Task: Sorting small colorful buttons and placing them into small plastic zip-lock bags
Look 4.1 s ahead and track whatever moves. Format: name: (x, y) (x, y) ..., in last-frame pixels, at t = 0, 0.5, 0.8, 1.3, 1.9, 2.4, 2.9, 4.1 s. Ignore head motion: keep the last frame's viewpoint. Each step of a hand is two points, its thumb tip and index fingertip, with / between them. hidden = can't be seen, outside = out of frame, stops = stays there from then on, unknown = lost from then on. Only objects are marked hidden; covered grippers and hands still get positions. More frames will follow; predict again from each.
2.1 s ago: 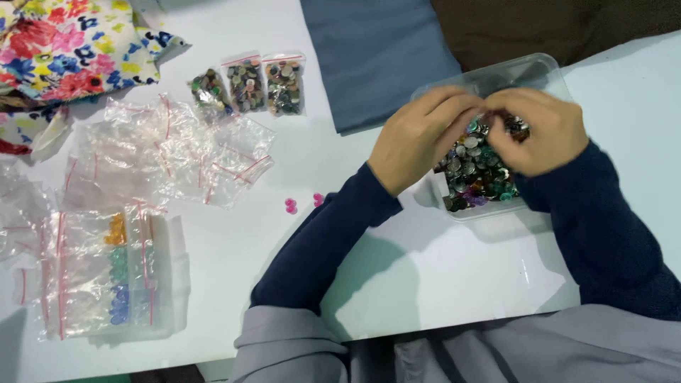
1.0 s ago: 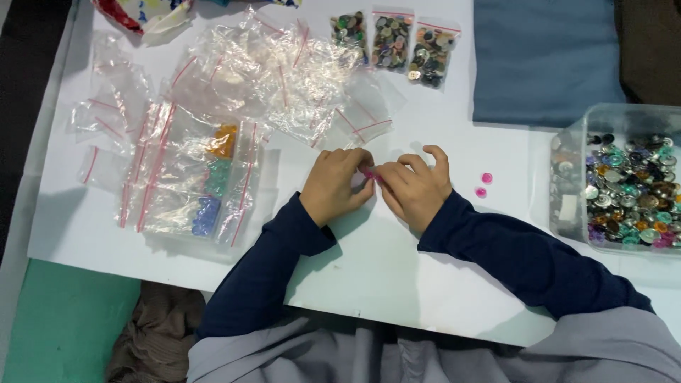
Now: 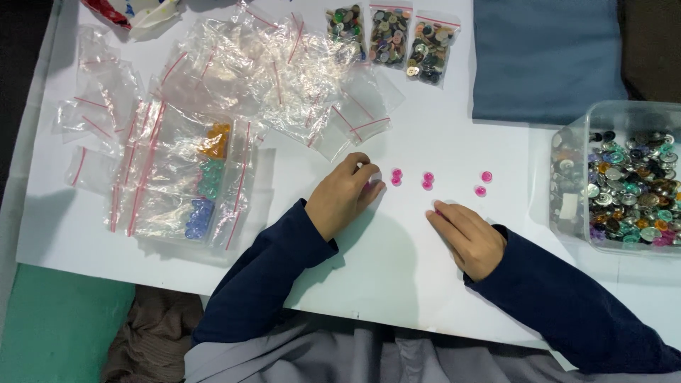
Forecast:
small clear zip-lock bag: (365, 109) (365, 109) (365, 109) (365, 109) (365, 109) (362, 105) (378, 113) (428, 234)
pair of pink buttons: (437, 210) (451, 202) (451, 205) (441, 179) (446, 175) (446, 180) (445, 186) (445, 186)
left hand: (378, 184)/(377, 172) (374, 189)/(377, 168) (367, 190)/(376, 169) (368, 183)/(375, 169) (371, 156)/(366, 138) (364, 127)/(365, 116) (374, 143)/(375, 140) (432, 235)/(435, 227)
right hand: (441, 225)/(429, 213) (448, 216)/(441, 204) (450, 217)/(444, 205) (443, 182)/(436, 174) (442, 186)/(440, 176) (442, 185)/(440, 176) (441, 188)/(444, 170) (447, 235)/(442, 235)

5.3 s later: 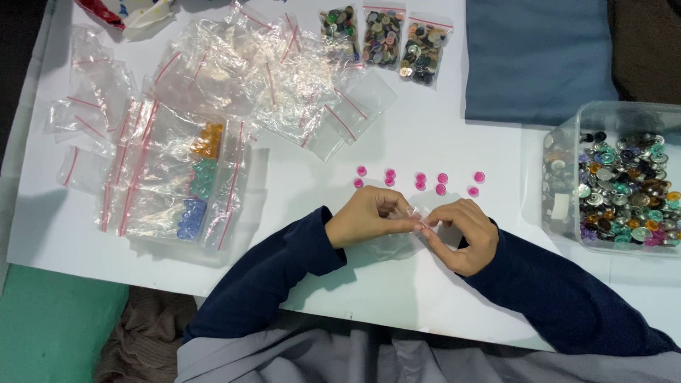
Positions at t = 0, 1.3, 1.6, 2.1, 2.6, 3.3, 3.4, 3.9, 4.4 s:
small clear zip-lock bag: (402, 229) (382, 200) (391, 207) (401, 214) (385, 193) (383, 201) (377, 190) (365, 172) (395, 203)
pair of pink buttons: (389, 178) (389, 178) (389, 178) (389, 178) hidden hidden hidden hidden (407, 176)
left hand: (419, 226)/(415, 218) (385, 165)/(419, 174) (402, 184)/(425, 183) (408, 188)/(432, 189) (362, 159)/(408, 156) (378, 173)/(415, 172) (364, 161)/(400, 155) (339, 141)/(373, 132) (396, 180)/(420, 163)
right hand: (422, 227)/(426, 221) (442, 187)/(440, 180) (447, 193)/(447, 181) (460, 189)/(441, 168) (421, 192)/(414, 187) (426, 161)/(421, 154) (428, 156)/(416, 147) (404, 184)/(396, 180) (415, 182)/(410, 172)

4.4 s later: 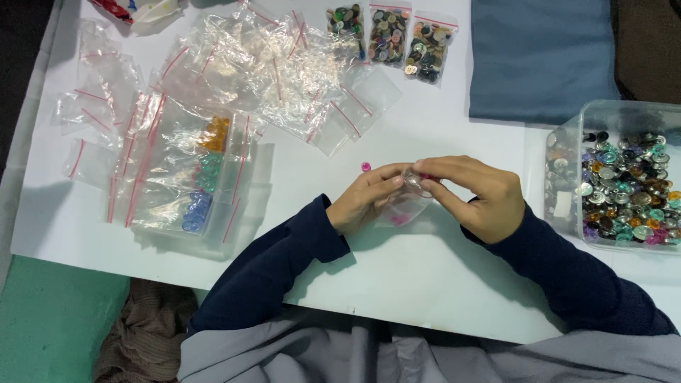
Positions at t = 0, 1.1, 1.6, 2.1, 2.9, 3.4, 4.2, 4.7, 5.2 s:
small clear zip-lock bag: (402, 200) (355, 155) (359, 161) (392, 192) (377, 168) (393, 187) (396, 191) (405, 160) (411, 157)
pair of pink buttons: (366, 167) hidden (392, 181) (417, 172) hidden hidden hidden hidden hidden
pair of pink buttons: (481, 178) (481, 178) (481, 178) hidden hidden (444, 174) hidden hidden hidden
left hand: (404, 177)/(427, 161) (321, 129)/(354, 112) (328, 132)/(363, 120) (384, 171)/(412, 158) (352, 141)/(382, 127) (384, 164)/(414, 155) (386, 166)/(410, 155) (354, 148)/(383, 123) (398, 181)/(390, 176)
right hand: (423, 179)/(418, 170) (366, 198)/(364, 184) (390, 183)/(388, 176) (410, 177)/(413, 162) (472, 196)/(477, 173) (440, 174)/(432, 164) (429, 174)/(418, 158) (404, 178)/(405, 174) (411, 174)/(411, 165)

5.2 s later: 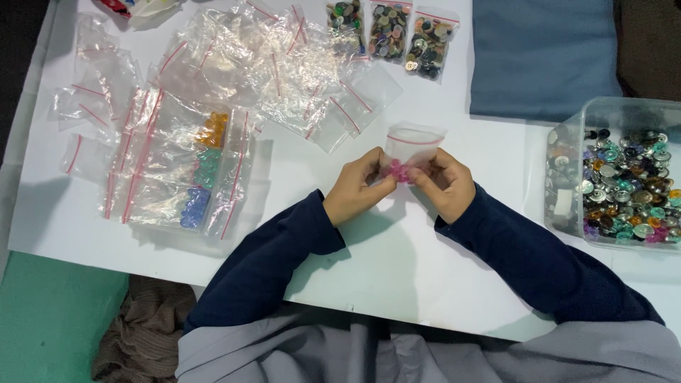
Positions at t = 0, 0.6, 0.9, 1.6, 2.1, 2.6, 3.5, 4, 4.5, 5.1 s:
small clear zip-lock bag: (410, 154) (418, 151) (417, 159) (422, 154) (425, 157) (426, 157) (425, 153) (419, 157) (411, 162) (422, 156)
left hand: (396, 178)/(389, 173) (408, 186)/(404, 178) (408, 192)/(407, 179) (408, 187)/(406, 176) (406, 184)/(401, 174) (399, 170)/(400, 165) (399, 176)/(397, 161) (398, 174)/(393, 168) (398, 174)/(397, 164) (404, 186)/(400, 176)
right hand: (409, 171)/(409, 162) (413, 170)/(417, 152) (416, 173)/(419, 156) (419, 171)/(423, 160) (411, 170)/(423, 157) (416, 169)/(426, 163) (435, 156)/(430, 155) (416, 164)/(417, 160) (408, 172)/(412, 167) (409, 176)/(416, 161)

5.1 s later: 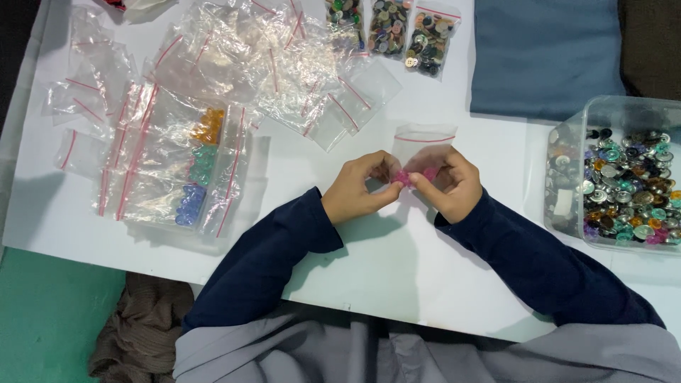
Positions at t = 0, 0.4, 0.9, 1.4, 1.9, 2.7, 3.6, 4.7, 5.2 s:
small clear zip-lock bag: (422, 154) (427, 172) (419, 149) (421, 146) (391, 142) (387, 158) (411, 158) (421, 163) (424, 151)
left hand: (404, 185)/(400, 175) (406, 183)/(405, 167) (394, 163)/(399, 164) (405, 176)/(400, 158) (393, 171)/(392, 152) (398, 185)/(397, 165) (408, 186)/(399, 163) (414, 189)/(407, 173) (411, 183)/(404, 165)
right hand: (409, 174)/(416, 160) (413, 176)/(415, 160) (411, 169)/(413, 153) (395, 180)/(402, 158) (419, 157)/(413, 153) (395, 183)/(406, 172) (408, 178)/(410, 165) (415, 171)/(432, 149) (418, 175)/(427, 149)

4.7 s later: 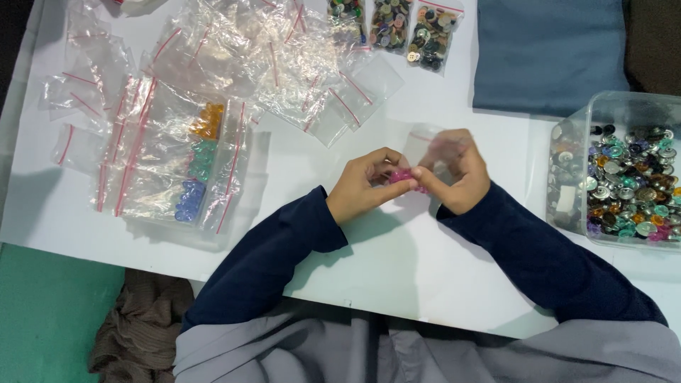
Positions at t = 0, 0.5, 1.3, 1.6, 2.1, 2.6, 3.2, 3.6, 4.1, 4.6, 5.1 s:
small clear zip-lock bag: (422, 160) (425, 147) (422, 155) (427, 155) (417, 147) (417, 148) (427, 157) (418, 152) (420, 146) (416, 154) (420, 153)
left hand: (415, 186)/(408, 170) (412, 180)/(405, 161) (404, 171)/(402, 160) (401, 167)/(402, 157) (400, 165)/(399, 158) (402, 163)/(394, 160) (406, 177)/(400, 169) (401, 173)/(393, 168) (414, 183)/(407, 164) (411, 185)/(405, 166) (411, 179)/(407, 162)
right hand: (417, 168)/(433, 145) (419, 172)/(428, 145) (420, 171)/(431, 155) (402, 191)/(420, 154) (402, 180)/(414, 162) (409, 177)/(413, 162) (409, 182)/(417, 166) (417, 172)/(422, 161) (422, 165)/(422, 159) (417, 170)/(422, 160) (415, 168)/(423, 161)

